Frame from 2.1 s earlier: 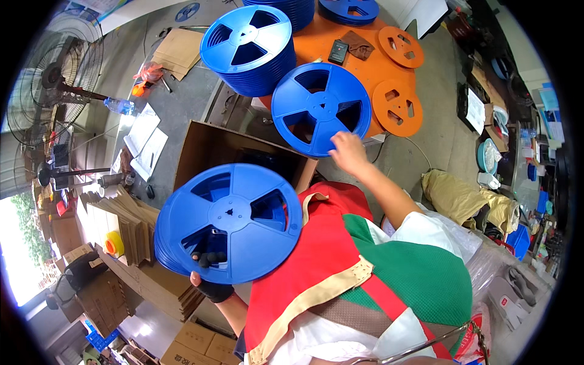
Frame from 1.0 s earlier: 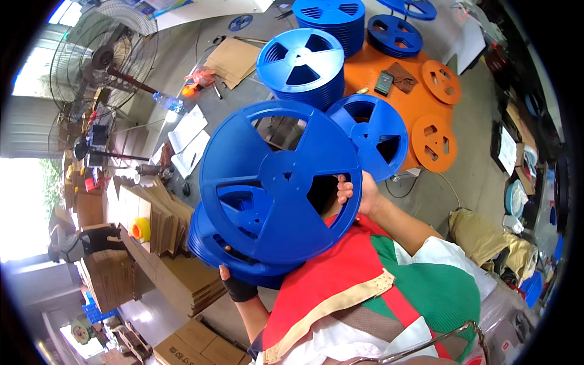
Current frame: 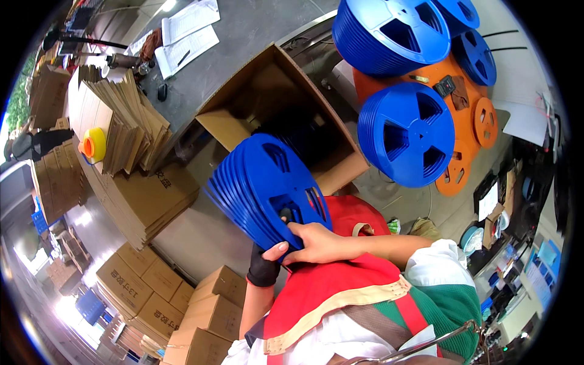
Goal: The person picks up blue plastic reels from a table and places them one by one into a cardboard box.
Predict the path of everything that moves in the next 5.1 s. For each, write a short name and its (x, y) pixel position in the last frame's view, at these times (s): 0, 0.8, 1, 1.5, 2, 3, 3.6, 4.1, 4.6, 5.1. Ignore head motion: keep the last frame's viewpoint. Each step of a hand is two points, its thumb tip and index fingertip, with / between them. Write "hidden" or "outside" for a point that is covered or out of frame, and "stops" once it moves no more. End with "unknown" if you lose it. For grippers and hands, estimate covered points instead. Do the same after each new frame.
stack of blue plastic reels: (266, 193) (273, 179) (274, 182) (268, 172) (273, 176) (282, 177) (276, 182) stops
small bunch of blue reels: hidden (307, 133) (299, 119) (288, 151) (293, 101) hidden hidden hidden hidden hidden
small bunch of blue reels: hidden hidden hidden hidden hidden hidden (295, 161) (319, 117) (326, 119) hidden
left hand: (282, 243)/(279, 219) (297, 200)/(298, 188) (298, 202)/(299, 191) (297, 190)/(299, 181) (300, 203)/(301, 202) (303, 205)/(303, 199) (299, 200)/(302, 193) (301, 207)/(302, 201) stops
right hand: (287, 261)/(285, 233) (311, 139)/(317, 136) (307, 132)/(317, 128) (307, 181)/(313, 175) (309, 130)/(314, 127) (324, 141)/(326, 137) (319, 191)/(321, 186) (331, 152)/(337, 150) (334, 137)/(338, 140) (336, 136)/(339, 131)

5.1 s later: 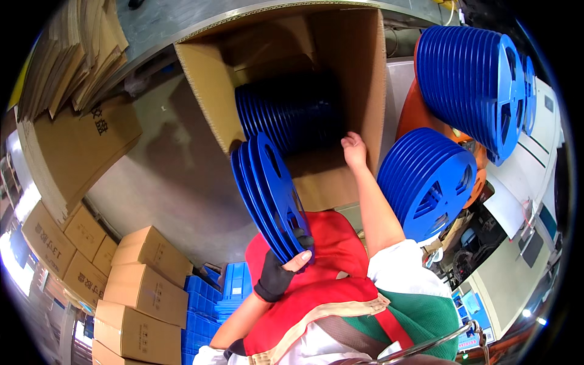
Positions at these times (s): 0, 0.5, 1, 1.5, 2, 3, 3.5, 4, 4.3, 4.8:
stack of blue plastic reels: (271, 197) (278, 192) (278, 196) (281, 183) (358, 156) (379, 131) (380, 122) (376, 114) (375, 114) (288, 109)
small bunch of blue reels: hidden (289, 181) (360, 111) hidden hidden hidden hidden hidden hidden hidden
left hand: (308, 253)/(302, 233) (308, 243)/(310, 229) (307, 243)/(308, 228) (316, 234)/(317, 218) (285, 151)/(266, 146) (274, 142)/(250, 133) (311, 128)/(290, 112) (348, 142)/(340, 125) (284, 138)/(261, 136) (302, 148)/(278, 137)
right hand: (342, 139)/(346, 133) (309, 256)/(309, 230) (360, 146)/(358, 146) (317, 233)/(316, 205) (364, 213)/(367, 207) (400, 213)/(401, 208) (410, 219)/(412, 215) (419, 216)/(421, 207) (411, 213)/(411, 204) (352, 187)/(330, 171)

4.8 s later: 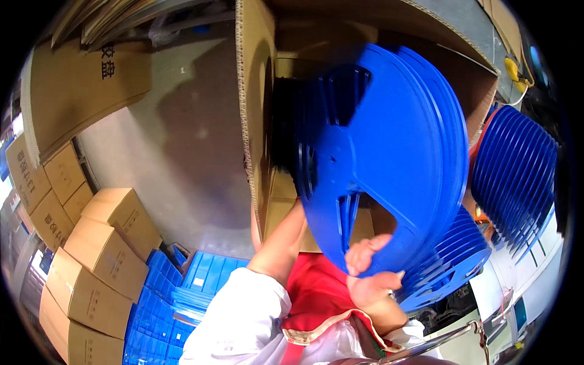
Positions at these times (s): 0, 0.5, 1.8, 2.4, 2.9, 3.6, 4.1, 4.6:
stack of blue plastic reels: (379, 160) (338, 146) (279, 67) stops
left hand: (324, 172)/(304, 150) (330, 186)/(321, 161) (258, 262)/(247, 248) (250, 240)/(232, 230) (253, 242)/(237, 232) stops
right hand: (398, 284)/(372, 240) (347, 227)/(339, 197) (288, 166)/(299, 154) (272, 172)/(277, 163) (270, 171)/(277, 162) (282, 175)/(292, 168) (288, 174)/(301, 169) (293, 175)/(310, 171)

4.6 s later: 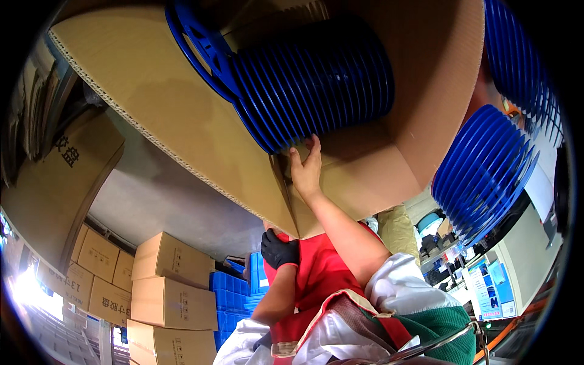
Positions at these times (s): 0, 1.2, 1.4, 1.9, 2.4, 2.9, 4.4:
left hand: (291, 234)/(272, 231) (293, 236)/(272, 230) (293, 237)/(272, 231) (294, 235)/(272, 231) (294, 236)/(272, 230) (292, 236)/(273, 231) (259, 223)/(241, 217)
right hand: (295, 150)/(311, 137) (313, 142)/(331, 128) (316, 140)/(333, 125) (327, 136)/(344, 122) (334, 134)/(351, 120) (344, 132)/(363, 117) (368, 190)/(374, 176)

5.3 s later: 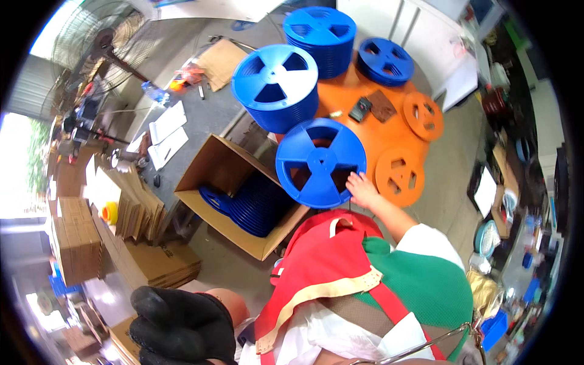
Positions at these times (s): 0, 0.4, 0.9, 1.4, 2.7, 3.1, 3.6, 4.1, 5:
blue plastic reel: (321, 162) (321, 162) (321, 162) (321, 162) (358, 138) (319, 161) (249, 216) (231, 254) (227, 234)
blue plastic reel: hidden hidden hidden hidden (317, 172) (317, 172) (317, 172) (318, 165) (274, 195)
right hand: (353, 200)/(349, 184) (350, 196)/(344, 184) (355, 192)/(350, 181) (353, 194)/(347, 184) (401, 179)/(386, 178) (382, 177)/(373, 184) (333, 186)/(337, 183) (350, 203)/(342, 188) (334, 176)/(327, 184)

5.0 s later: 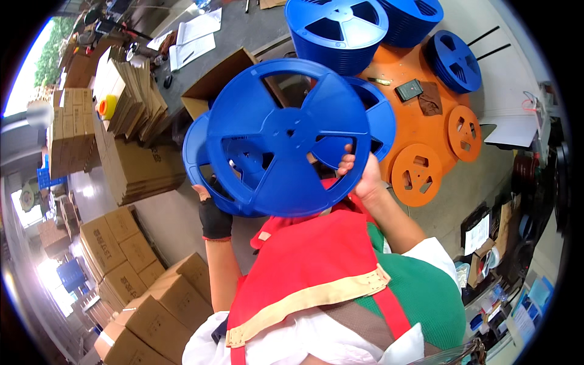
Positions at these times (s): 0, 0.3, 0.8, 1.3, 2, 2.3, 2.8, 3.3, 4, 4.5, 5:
blue plastic reel: (219, 160) (238, 164) (229, 199) (232, 186) (238, 189) (236, 194) (225, 182) (239, 180) (240, 183) (225, 173) (231, 188)
blue plastic reel: (288, 136) (271, 148) hidden hidden hidden hidden hidden hidden hidden hidden hidden
blue plastic reel: (370, 123) (370, 123) (354, 122) (320, 106) hidden hidden hidden hidden hidden hidden hidden
blue plastic reel: hidden hidden hidden (372, 122) (372, 122) (361, 119) (307, 129) hidden hidden hidden hidden
blue plastic reel: hidden hidden hidden hidden hidden hidden (363, 121) (363, 121) (327, 104) (275, 152) hidden
left hand: (191, 185)/(214, 173) (191, 188)/(211, 180) (184, 200)/(198, 197) (192, 188)/(214, 175) (189, 183)/(203, 180) (189, 193)/(200, 185) (200, 190)/(221, 174) (211, 201)/(214, 193) (209, 192)/(215, 176) (216, 186)/(225, 173) (195, 202)/(201, 187)
right hand: (359, 142)/(349, 147) (346, 140)/(329, 151) (355, 177)/(357, 159) (381, 129)/(368, 131) (353, 165)/(361, 149) (346, 176)/(349, 164) (355, 139)/(346, 144) (341, 157)/(349, 150) (391, 129)/(374, 131) (342, 146)/(331, 152) (351, 175)/(354, 162)

